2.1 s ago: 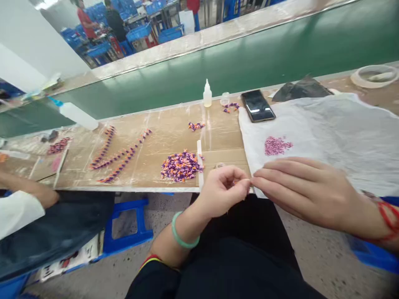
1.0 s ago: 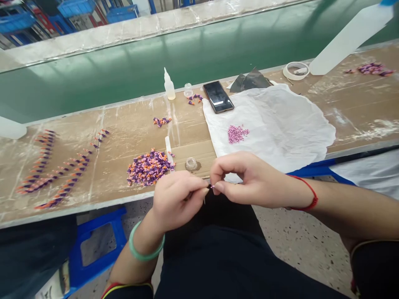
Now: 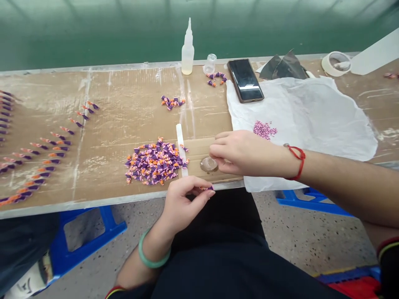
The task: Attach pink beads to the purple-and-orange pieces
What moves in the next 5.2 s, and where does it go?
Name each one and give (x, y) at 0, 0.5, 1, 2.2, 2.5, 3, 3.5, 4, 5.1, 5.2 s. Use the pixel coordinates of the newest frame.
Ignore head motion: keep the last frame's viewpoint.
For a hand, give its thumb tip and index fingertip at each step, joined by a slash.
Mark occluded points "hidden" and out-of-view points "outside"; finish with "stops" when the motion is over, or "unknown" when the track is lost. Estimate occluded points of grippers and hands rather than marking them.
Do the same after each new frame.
purple-and-orange piece: (208, 189) (211, 181) (225, 189) (227, 188) (228, 191) hidden hidden hidden hidden hidden
purple-and-orange piece: hidden hidden hidden hidden hidden hidden (171, 103) (189, 118) (259, 167) (270, 175)
pink bead: (234, 183) (221, 172) (231, 188) hidden hidden hidden hidden hidden hidden hidden
left hand: (213, 190)/(213, 190) (215, 188)/(209, 183) (227, 197)/(223, 196) (229, 197)/(225, 194) (218, 192)/(233, 196) (158, 162)/(158, 160) (170, 107)/(168, 107) (191, 121)/(188, 122) (265, 168)/(264, 177) (272, 169)/(274, 176)
right hand: (216, 158)/(224, 162) (222, 173)/(227, 177) (236, 188)/(239, 196) (235, 188)/(238, 200) (251, 179)/(242, 180) (282, 146)/(271, 149) (296, 139)/(283, 144) (294, 140)/(287, 144) (279, 157)/(282, 166) (283, 165)/(285, 176)

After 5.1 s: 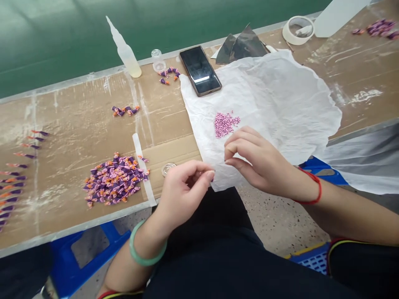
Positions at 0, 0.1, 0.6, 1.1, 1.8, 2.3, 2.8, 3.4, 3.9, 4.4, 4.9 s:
purple-and-orange piece: (206, 173) (218, 179) (223, 200) hidden hidden hidden hidden (151, 197) (146, 205) (152, 211) (151, 211)
pink bead: hidden hidden (226, 191) (224, 197) (223, 207) (203, 205) hidden hidden (154, 202) (158, 208) hidden
left hand: (213, 172)/(214, 181) (218, 172)/(222, 179) (222, 193)/(223, 204) (227, 199)/(228, 212) (216, 208)/(219, 221) (193, 211)/(193, 212) (166, 204)/(169, 208) (157, 199)/(154, 197) (148, 214)/(143, 209) (154, 220)/(149, 215) (157, 219)/(149, 217)
right hand: (228, 156)/(231, 166) (227, 167)/(229, 178) (229, 189)/(232, 200) (239, 207)/(236, 205) (230, 204)/(235, 217) (207, 203)/(215, 217) (173, 167)/(179, 171) (171, 167)/(179, 171) (155, 202)/(163, 208) (158, 209)/(166, 216) (160, 207)/(166, 220)

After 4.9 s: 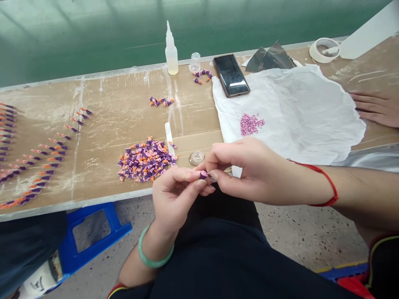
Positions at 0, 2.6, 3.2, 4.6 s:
purple-and-orange piece: hidden hidden (215, 203) (252, 186)
left hand: (211, 181)/(202, 179) (142, 134)/(128, 130) (215, 200)/(209, 205) (263, 174)/(250, 178)
right hand: (211, 173)/(217, 183) (299, 133)/(283, 133) (260, 130)/(257, 133) (259, 168)/(256, 178)

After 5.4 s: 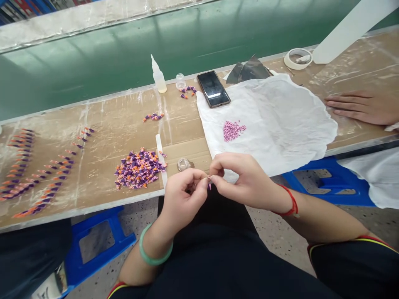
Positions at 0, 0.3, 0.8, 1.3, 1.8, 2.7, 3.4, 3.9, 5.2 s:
purple-and-orange piece: (209, 186) (207, 189) (183, 180) (177, 179) (168, 173) (175, 177) (177, 175) (151, 166) hidden
pink bead: (209, 178) (209, 179) (198, 176) (188, 172) (177, 169) (180, 176) hidden hidden hidden
left hand: (206, 179)/(207, 188) (210, 181)/(207, 188) (185, 178)/(184, 182) (182, 182)/(177, 182) (169, 176)/(168, 176) (176, 182)/(171, 181) (179, 179)/(174, 179) (152, 166)/(151, 168) (192, 181)/(189, 185)
right hand: (213, 177)/(218, 184) (214, 180)/(218, 186) (196, 161)/(200, 164) (185, 161)/(193, 164) (177, 169)/(182, 172) (180, 175)/(184, 183) (182, 174)/(184, 182) (215, 144)/(213, 150) (235, 139)/(233, 143)

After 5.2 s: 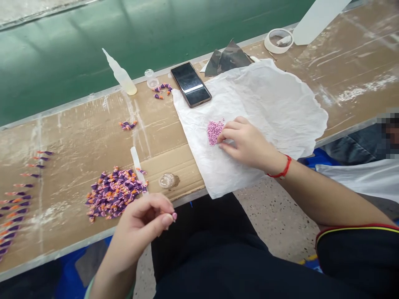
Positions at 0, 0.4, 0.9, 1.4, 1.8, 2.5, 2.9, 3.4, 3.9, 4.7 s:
purple-and-orange piece: (174, 217) (191, 217) (207, 191) (209, 199) hidden hidden hidden (167, 214) (166, 207) (141, 216)
pink bead: hidden hidden hidden hidden hidden (208, 201) (212, 210) (187, 199) (173, 202) (150, 208)
left hand: (173, 213)/(171, 217) (192, 213)/(190, 219) (208, 186)/(211, 191) (211, 193)/(211, 202) (208, 197)/(211, 206) (200, 202)/(204, 213) (205, 213)/(213, 222) (167, 216)/(169, 215) (167, 208)/(169, 210) (142, 222)/(141, 217)
right hand: (221, 142)/(220, 147) (218, 141)/(218, 148) (216, 174)/(221, 184) (216, 188)/(216, 199) (214, 193)/(217, 202) (216, 198)/(217, 206) (216, 208)/(222, 220) (192, 193)/(198, 204) (166, 178)/(174, 179) (150, 206)/(159, 212)

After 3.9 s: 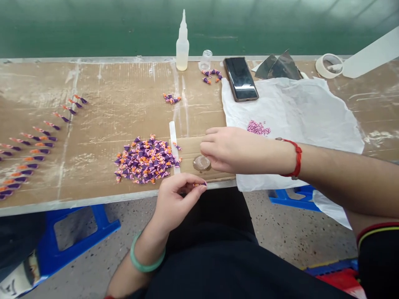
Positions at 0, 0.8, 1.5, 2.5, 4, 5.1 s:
purple-and-orange piece: (203, 184) (204, 180) (222, 188) (227, 192) hidden hidden
pink bead: (231, 177) (210, 176) hidden hidden hidden hidden
left hand: (205, 185)/(206, 187) (209, 185)/(200, 182) (224, 196)/(222, 192) (226, 196)/(230, 199) (166, 92)/(164, 94) (242, 197)/(231, 204)
right hand: (206, 157)/(213, 161) (211, 174)/(219, 182) (234, 187)/(233, 196) (241, 191)/(243, 204) (288, 134)/(278, 140) (250, 140)/(247, 146)

